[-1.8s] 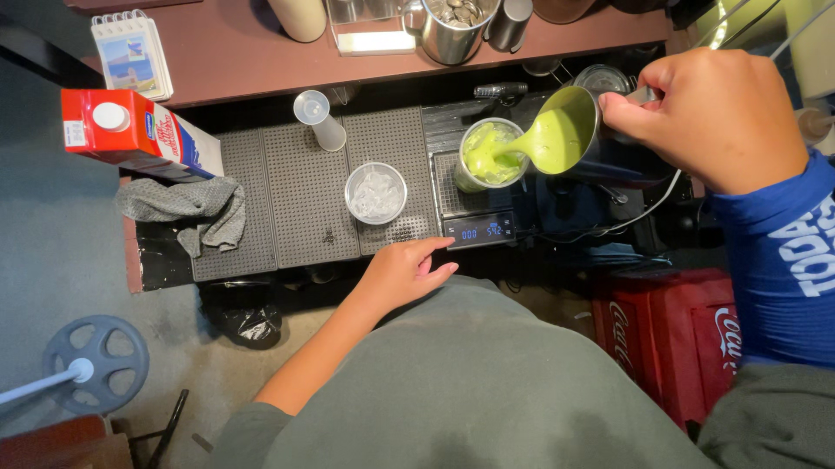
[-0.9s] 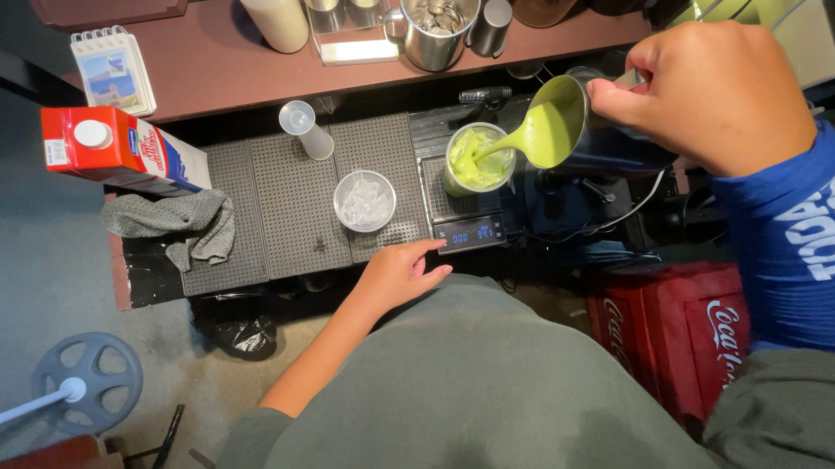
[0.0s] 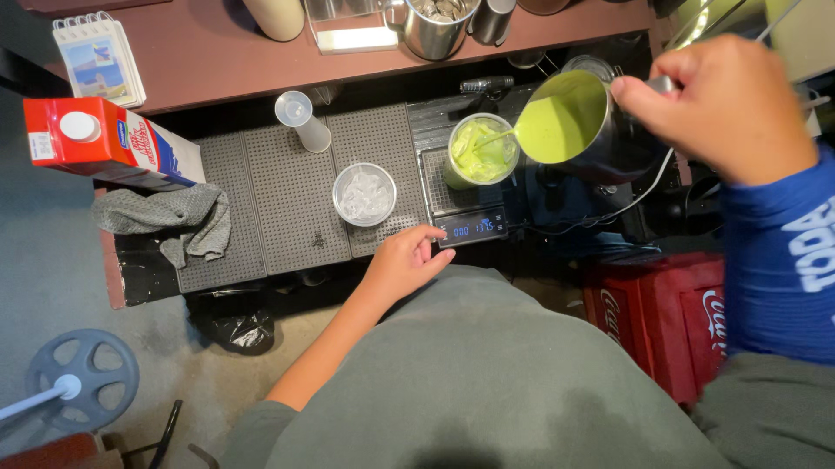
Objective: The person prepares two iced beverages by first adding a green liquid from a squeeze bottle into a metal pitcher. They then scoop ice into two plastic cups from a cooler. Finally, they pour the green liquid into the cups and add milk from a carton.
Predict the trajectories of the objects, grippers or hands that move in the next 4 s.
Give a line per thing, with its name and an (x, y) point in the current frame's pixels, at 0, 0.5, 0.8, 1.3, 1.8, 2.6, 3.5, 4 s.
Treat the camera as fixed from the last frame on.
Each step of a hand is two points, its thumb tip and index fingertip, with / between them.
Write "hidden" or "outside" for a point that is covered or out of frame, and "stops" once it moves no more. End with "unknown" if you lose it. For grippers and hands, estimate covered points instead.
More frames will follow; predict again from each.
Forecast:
steel pitcher: (581, 122) (598, 232) (598, 234) (565, 173) (581, 171) (585, 200) (537, 173) (538, 177)
tall clear plastic cup: (480, 151) (486, 150) (493, 129) (238, 154) (224, 188) stops
short clear plastic cup: (364, 195) (364, 195) (364, 195) (364, 195) (364, 195) (471, 174) (463, 182) (463, 182)
left hand: (450, 258)/(441, 236) (506, 185)/(450, 123) (507, 156)/(463, 91) (294, 155)/(204, 125) (323, 203)/(263, 192) (482, 204)/(458, 145) (481, 283)/(487, 240) (465, 267)/(470, 239)
right hand: (630, 94)/(671, 120) (663, 237)/(651, 243) (663, 248)/(647, 251) (632, 191)/(617, 204) (648, 187)/(629, 198) (650, 203)/(662, 228) (564, 155)/(607, 171) (561, 156)/(605, 173)

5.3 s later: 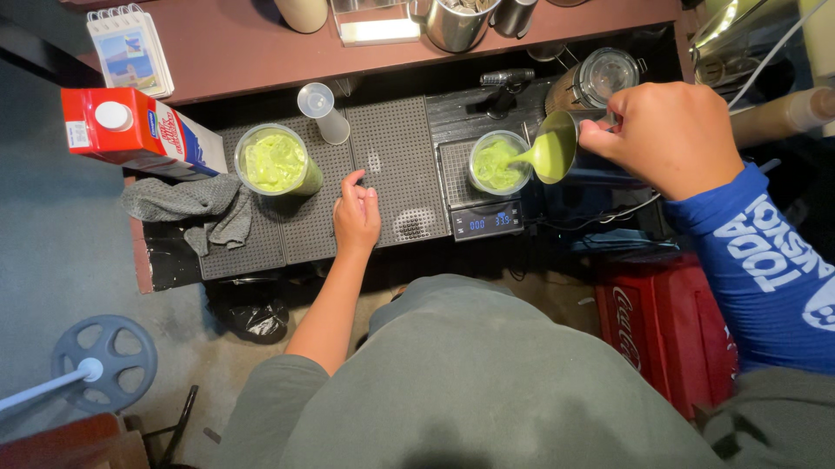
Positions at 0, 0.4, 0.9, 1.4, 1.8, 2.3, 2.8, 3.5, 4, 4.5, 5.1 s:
steel pitcher: (568, 150) (563, 165) (555, 146) (564, 156) (564, 155) (589, 221) (391, 141) (378, 135) stops
red, white and blue milk carton: (141, 133) (141, 133) (141, 133) (141, 133) (141, 133) (141, 133) (141, 133) (35, 123) (247, 308) (478, 231) (498, 194)
white screw cap: (112, 115) (112, 115) (112, 115) (112, 115) (112, 115) (112, 115) (112, 115) (33, 108) (300, 172) (500, 221) (605, 168)
left hand: (373, 185)/(363, 167) (373, 187)/(361, 168) (372, 188)/(361, 167) (371, 189)/(361, 167) (372, 194)/(363, 173) (440, 195)/(423, 159) (174, 172)/(136, 161) (80, 165)/outside (301, 330)/(221, 254) (480, 266)/(457, 192) (506, 205)/(477, 149)
right hand: (584, 130)/(625, 134) (576, 146)/(614, 144) (566, 127)/(606, 125) (579, 137)/(618, 132) (581, 136)/(626, 135) (672, 234)/(657, 250) (423, 182)/(413, 197) (330, 244)/(329, 228) (232, 305)/(269, 270) (512, 236)/(504, 212) (608, 180)/(609, 155)

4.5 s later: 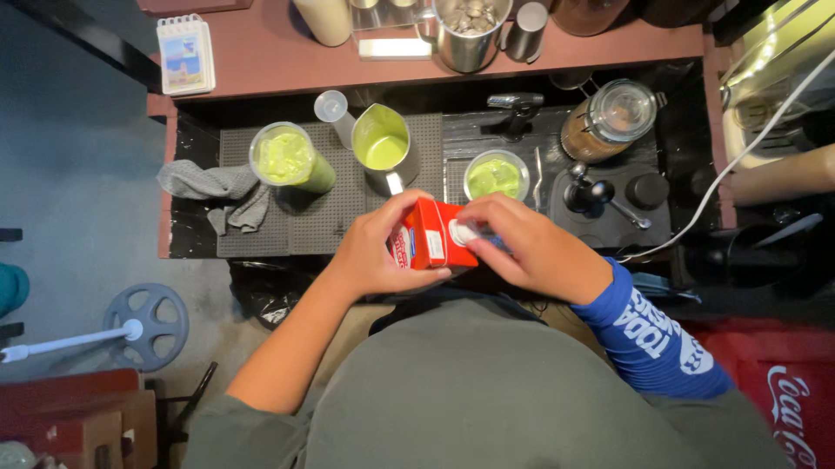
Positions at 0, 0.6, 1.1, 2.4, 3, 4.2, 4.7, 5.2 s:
red, white and blue milk carton: (434, 237) (454, 212) (452, 210) (462, 216) (453, 206) (392, 244) (244, 234) (229, 227)
white screw cap: (462, 231) (607, 195) (600, 184) (601, 187) (606, 185) (578, 202) (448, 236) (420, 240)
left hand: (442, 275)/(428, 199) (484, 220)/(463, 163) (485, 211)/(458, 156) (498, 221)/(473, 161) (490, 202)/(463, 149) (408, 270)/(359, 202) (258, 217)/(213, 173) (251, 210)/(222, 177)
right hand: (474, 248)/(467, 222) (604, 210)/(607, 184) (598, 200)/(600, 175) (598, 202)/(600, 176) (603, 202)/(606, 176) (591, 197)/(565, 187) (455, 235)/(441, 224) (428, 245)/(418, 232)

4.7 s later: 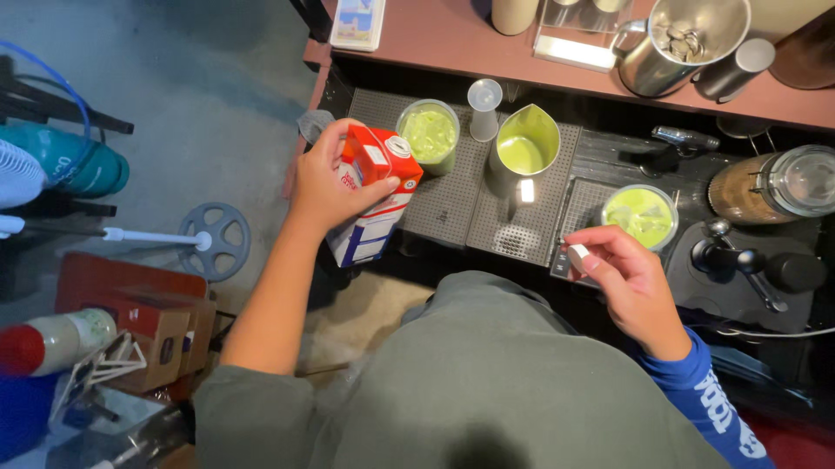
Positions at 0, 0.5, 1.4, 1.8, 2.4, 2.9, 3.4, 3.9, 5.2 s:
red, white and blue milk carton: (372, 193) (343, 174) (343, 155) (350, 160) (335, 175) (329, 168) (325, 159) (326, 163) (209, 41)
white screw cap: (579, 258) (547, 253) (550, 251) (551, 255) (539, 254) (538, 258) (518, 239) (494, 240) hidden
left hand: (395, 182)/(367, 127) (388, 172)/(367, 132) (392, 155)/(373, 118) (399, 165)/(384, 125) (384, 178)/(368, 138) (379, 168)/(364, 127) (379, 155)/(366, 114) (387, 161)/(374, 121) (358, 68)/(280, 7)
right hand: (586, 258)/(571, 242) (550, 259)/(541, 243) (553, 260)/(545, 242) (553, 263)/(546, 245) (540, 263)/(533, 245) (540, 269)/(533, 250) (517, 255)/(517, 227) (491, 254)/(493, 227) (323, 23)/(328, 8)

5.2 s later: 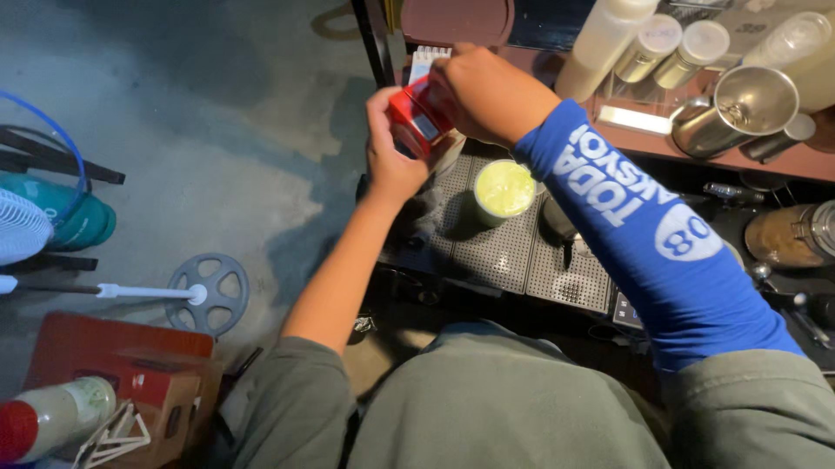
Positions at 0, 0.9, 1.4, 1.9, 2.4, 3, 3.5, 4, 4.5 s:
clear plastic cup lid: hidden hidden hidden hidden hidden outside outside (451, 284) (494, 177)
clear plastic cup lid: hidden hidden hidden hidden hidden hidden outside (406, 381) (501, 248)
left hand: (462, 134)/(400, 82) (178, 341)/(170, 291) outside outside outside outside outside (419, 397)/(395, 359) (519, 250)/(463, 191)
right hand: (436, 96)/(439, 82) (263, 413)/(192, 365) outside outside outside outside outside (469, 325)/(427, 262) (501, 209)/(480, 162)

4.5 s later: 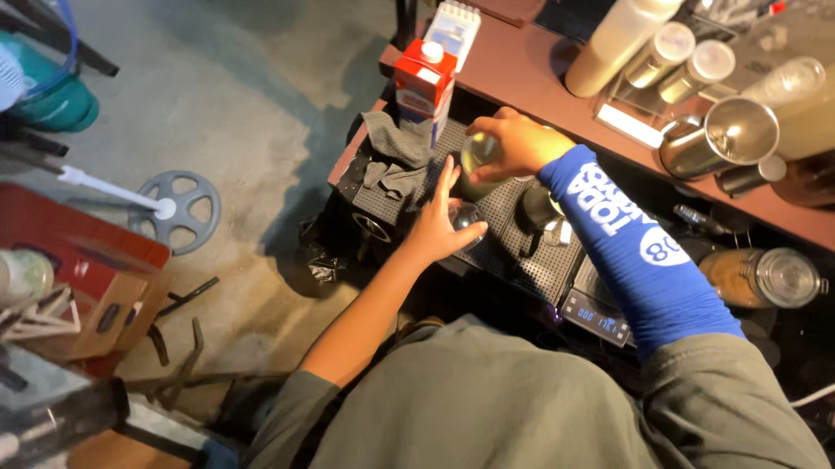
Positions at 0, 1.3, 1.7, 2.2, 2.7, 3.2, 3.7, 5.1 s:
clear plastic cup lid: (467, 221) (428, 306) (535, 332) (639, 279) (631, 274) (611, 273) (630, 275) (630, 275)
left hand: (483, 227)/(446, 156) (443, 271)/(456, 269) (530, 271)/(540, 281) (602, 264)/(596, 256) (613, 295)/(607, 262) (620, 256)/(618, 261) (659, 283)/(651, 243) (579, 286)/(583, 267)
right hand: (477, 183)/(471, 134) (442, 293)/(450, 277) (554, 366)/(532, 316) (651, 303)/(651, 251) (629, 305)/(637, 263) (617, 301)/(619, 261) outside outside

